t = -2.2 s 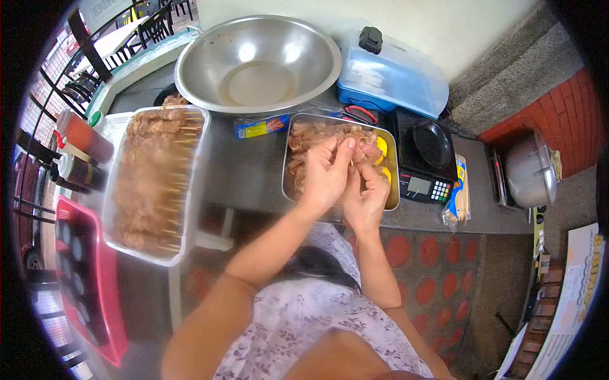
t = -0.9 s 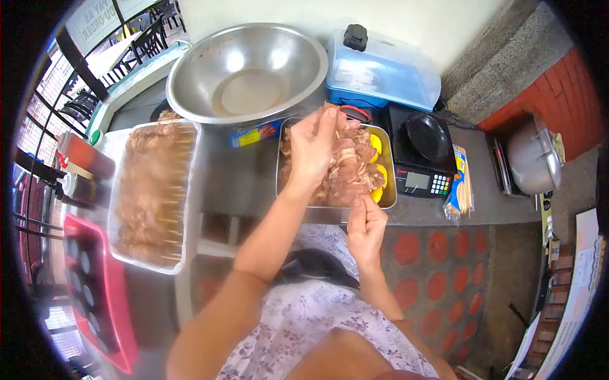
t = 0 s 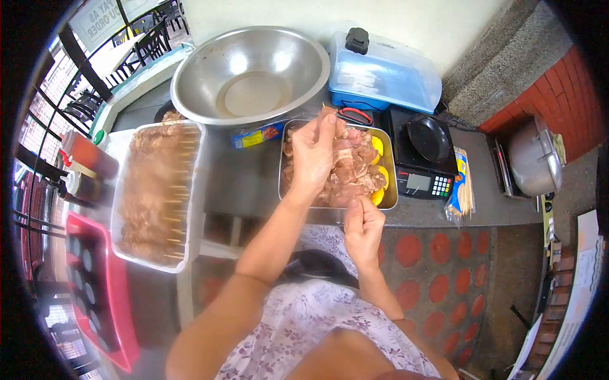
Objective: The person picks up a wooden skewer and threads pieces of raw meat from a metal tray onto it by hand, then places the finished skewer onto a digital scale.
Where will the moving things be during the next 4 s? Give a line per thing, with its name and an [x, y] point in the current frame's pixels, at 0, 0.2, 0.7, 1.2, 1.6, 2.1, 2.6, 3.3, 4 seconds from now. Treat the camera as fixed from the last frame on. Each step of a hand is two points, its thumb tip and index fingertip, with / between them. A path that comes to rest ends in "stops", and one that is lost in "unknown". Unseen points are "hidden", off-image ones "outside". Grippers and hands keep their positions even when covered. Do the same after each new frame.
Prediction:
wooden skewer with raw meat: [344, 160] [345, 159] [344, 159] [339, 160] [333, 159] [336, 157] [335, 156] [327, 158] [342, 156]
left hand: [332, 113]/[344, 123] [339, 118]/[350, 125] [341, 127]/[351, 131] [336, 116]/[346, 125] [324, 108]/[334, 130] [339, 120]/[349, 129] [330, 117]/[343, 128] [319, 113]/[328, 118] [337, 111]/[355, 119]
right hand: [354, 196]/[342, 207] [355, 193]/[344, 202] [357, 190]/[345, 190] [355, 192]/[341, 196] [348, 196]/[336, 203] [350, 192]/[339, 200] [348, 193]/[335, 200] [339, 194]/[327, 197] [346, 193]/[333, 193]

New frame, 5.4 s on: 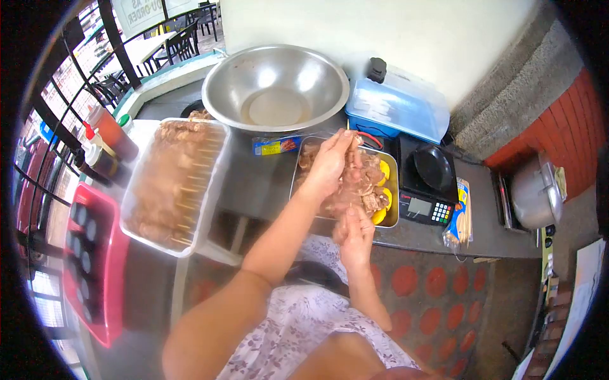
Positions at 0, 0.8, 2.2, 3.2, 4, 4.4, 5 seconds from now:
wooden skewer with raw meat: [353, 171] [359, 155] [388, 142] [380, 152] [374, 155] [372, 154] [368, 153]
left hand: [347, 128]/[359, 140] [365, 146]/[371, 148] [387, 165]/[390, 164] [389, 168]/[393, 164] [380, 156]/[382, 157] [379, 148]/[380, 152] [377, 136]/[377, 147]
right hand: [352, 205]/[338, 205] [369, 190]/[360, 190] [379, 171]/[369, 172] [376, 183]/[368, 182] [372, 187]/[363, 186] [369, 188]/[359, 189] [368, 186]/[357, 188]

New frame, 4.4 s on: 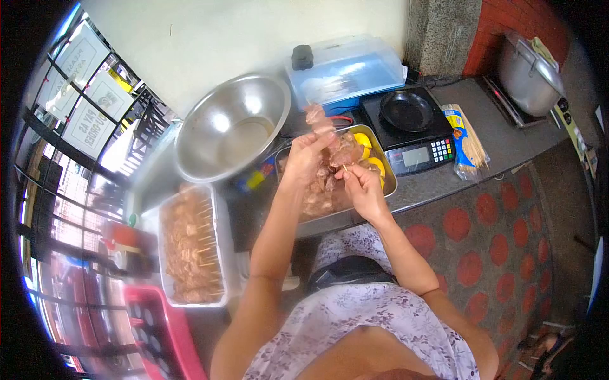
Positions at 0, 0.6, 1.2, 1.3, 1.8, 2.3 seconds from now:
wooden skewer with raw meat: [329, 140] [325, 141] [329, 144] [330, 143] [329, 148] [326, 152]
left hand: [332, 130]/[337, 132] [324, 121]/[331, 129] [318, 117]/[325, 122] [318, 117]/[326, 121] [314, 110]/[325, 116] [308, 111]/[320, 119]

